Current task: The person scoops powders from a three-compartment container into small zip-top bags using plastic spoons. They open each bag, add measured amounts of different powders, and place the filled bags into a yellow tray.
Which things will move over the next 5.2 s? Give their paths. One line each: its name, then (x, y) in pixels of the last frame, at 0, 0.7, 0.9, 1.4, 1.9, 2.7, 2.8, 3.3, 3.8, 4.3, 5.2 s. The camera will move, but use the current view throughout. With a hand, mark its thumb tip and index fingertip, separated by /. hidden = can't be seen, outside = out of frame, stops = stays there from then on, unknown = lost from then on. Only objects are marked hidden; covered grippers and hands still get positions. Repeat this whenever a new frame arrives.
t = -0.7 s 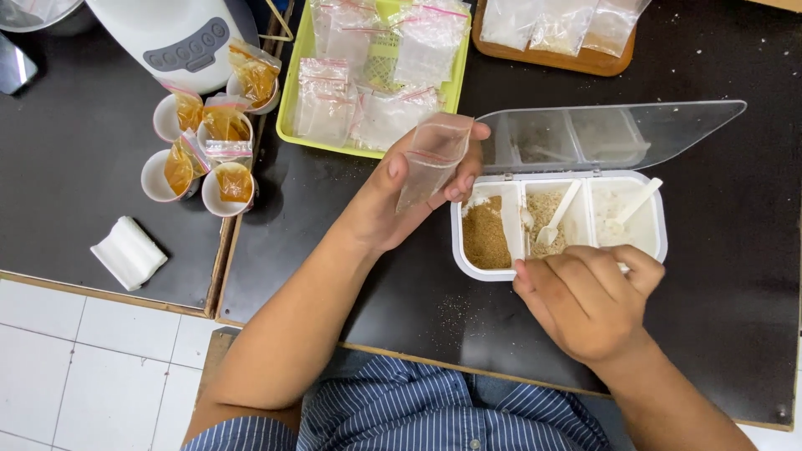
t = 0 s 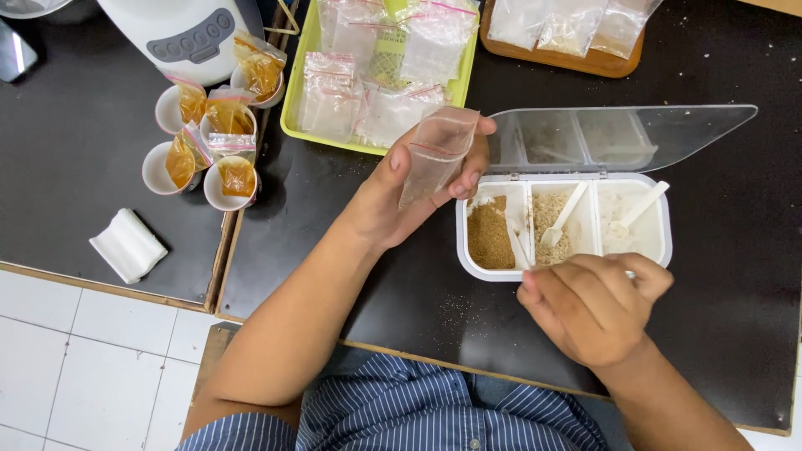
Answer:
small clear zip-top bag: (437, 157) (434, 159) (427, 152) (434, 152) (432, 151) (476, 201) (493, 228) (516, 255) (479, 231) (502, 220) (556, 245)
white plastic spoon: (521, 252) (514, 220) (513, 240) (540, 219) (551, 210) (576, 197) (594, 184) (598, 224) (644, 187) hidden hidden
left hand: (401, 151)/(492, 133) (397, 153)/(491, 134) (391, 140)/(485, 125) (399, 142)/(492, 127) (394, 135)/(493, 126) (456, 156)/(537, 201) (480, 175)/(551, 242) (523, 219)/(576, 263) (455, 210)/(540, 222) (476, 208)/(565, 226) (560, 266)/(544, 268)
right hand: (525, 268)/(541, 281) (527, 228)/(533, 234) (534, 236)/(539, 239) (586, 207)/(584, 220) (603, 195)/(600, 210) (625, 184)/(619, 199) (649, 175)/(644, 195) (655, 212)/(645, 221) (706, 196)/(695, 215) (547, 231)/(554, 236) (606, 230)/(607, 225)

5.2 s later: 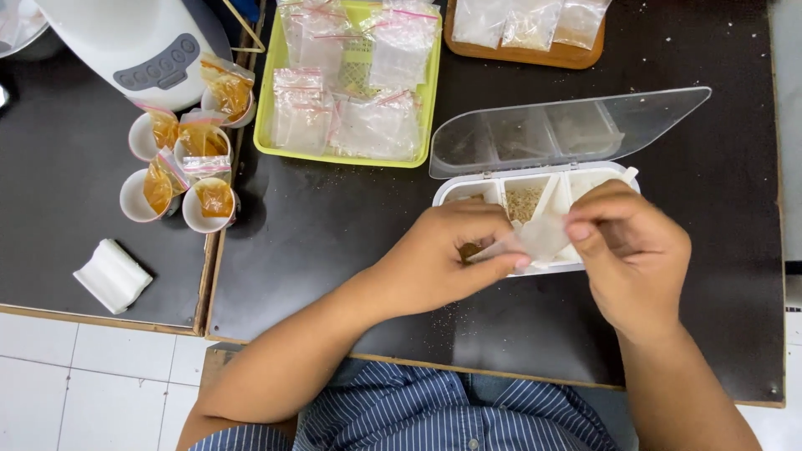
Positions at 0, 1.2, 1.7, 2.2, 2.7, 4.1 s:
small clear zip-top bag: (526, 241) (497, 224) (499, 227) (510, 237) (540, 244) (594, 13)
left hand: (528, 261)/(514, 264) (507, 216)/(508, 211) (509, 217)/(508, 213) (521, 233)/(521, 228) (524, 242)/(522, 238) (405, 98)/(428, 148)
right hand: (574, 221)/(575, 216) (575, 211)/(565, 217) (571, 212)/(553, 221) (544, 227)/(544, 228) (524, 241)/(525, 236) (587, 51)/outside

